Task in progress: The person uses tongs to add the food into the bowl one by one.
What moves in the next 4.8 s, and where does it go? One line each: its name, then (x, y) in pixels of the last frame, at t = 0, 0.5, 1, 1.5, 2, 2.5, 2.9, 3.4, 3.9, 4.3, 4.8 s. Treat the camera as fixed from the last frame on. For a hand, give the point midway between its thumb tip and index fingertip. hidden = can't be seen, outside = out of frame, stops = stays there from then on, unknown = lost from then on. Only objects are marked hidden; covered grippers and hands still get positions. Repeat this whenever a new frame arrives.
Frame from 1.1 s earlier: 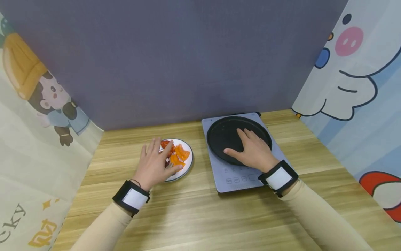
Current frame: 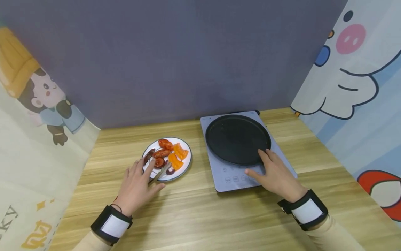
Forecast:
metal tongs with red handle: (152, 180) (152, 180) (152, 180) (152, 180) (152, 180) (142, 180) (140, 182) stops
left hand: (160, 174) (153, 179) (146, 181) (141, 185) (135, 187) (134, 188) (133, 188) (133, 191) (133, 198) stops
right hand: (257, 161) (270, 171) (278, 176) (283, 183) stops

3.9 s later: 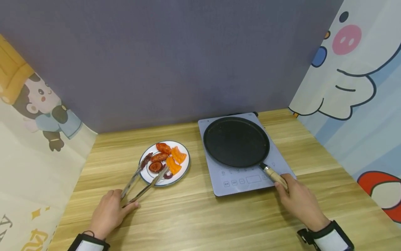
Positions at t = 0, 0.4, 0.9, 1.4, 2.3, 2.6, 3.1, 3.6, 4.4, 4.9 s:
metal tongs with red handle: (132, 193) (131, 192) (131, 192) (132, 188) (135, 185) (136, 182) (140, 176) (141, 170) (143, 158) (144, 153)
left hand: (130, 203) (130, 202) (130, 202) (129, 195) (135, 187) (137, 184) (140, 178) (140, 172) (143, 158) (144, 152)

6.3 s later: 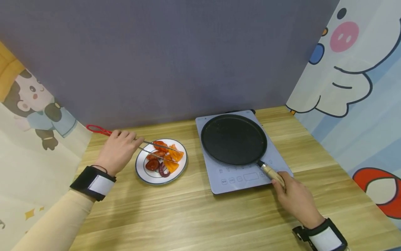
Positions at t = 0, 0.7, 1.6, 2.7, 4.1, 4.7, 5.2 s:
metal tongs with red handle: (140, 143) (141, 142) (143, 146) (135, 141) (138, 153) (140, 156) (141, 159)
orange meat slice: (176, 153) (176, 154) (177, 147) (176, 151) (177, 145) stops
left hand: (139, 143) (140, 141) (142, 146) (133, 141) (135, 153) (138, 156) (138, 162)

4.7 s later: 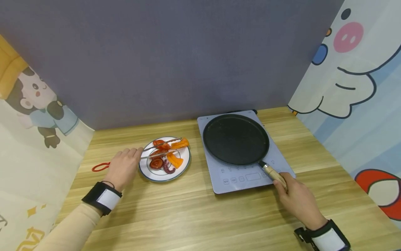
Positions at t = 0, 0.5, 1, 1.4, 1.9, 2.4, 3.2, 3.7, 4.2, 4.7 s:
left hand: (140, 155) (140, 161) (142, 161) (142, 163) (142, 165) (143, 165) (143, 159) (143, 156) (143, 156) (143, 160)

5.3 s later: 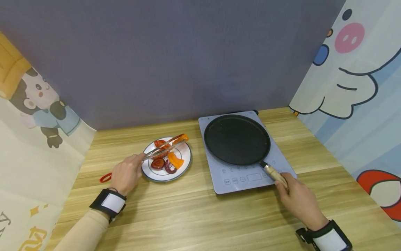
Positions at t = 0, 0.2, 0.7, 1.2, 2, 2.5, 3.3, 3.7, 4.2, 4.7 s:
metal tongs with red handle: (145, 157) (147, 155) (158, 144) (173, 141) (189, 138) (196, 137) (204, 134) (208, 132) (213, 130) (213, 132)
orange meat slice: (180, 139) (182, 136) (194, 127) (210, 127) (223, 128) (228, 128) (234, 128) (236, 126) stops
left hand: (143, 160) (145, 157) (155, 148) (170, 144) (185, 142) (192, 141) (201, 137) (206, 137) (210, 136) (211, 138)

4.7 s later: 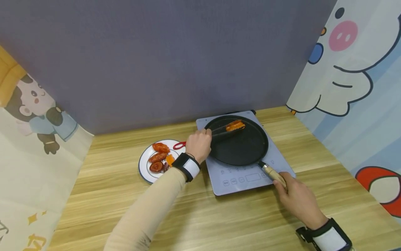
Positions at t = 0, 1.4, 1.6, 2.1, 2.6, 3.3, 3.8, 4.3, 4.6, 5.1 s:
metal tongs with red handle: (211, 133) (204, 138) (201, 141) (192, 150) (182, 165) (162, 177) (147, 180) (137, 183) (135, 189) (135, 194)
left hand: (209, 139) (202, 140) (201, 142) (194, 152) (184, 169) (165, 180) (150, 183) (139, 185) (139, 192) (138, 198)

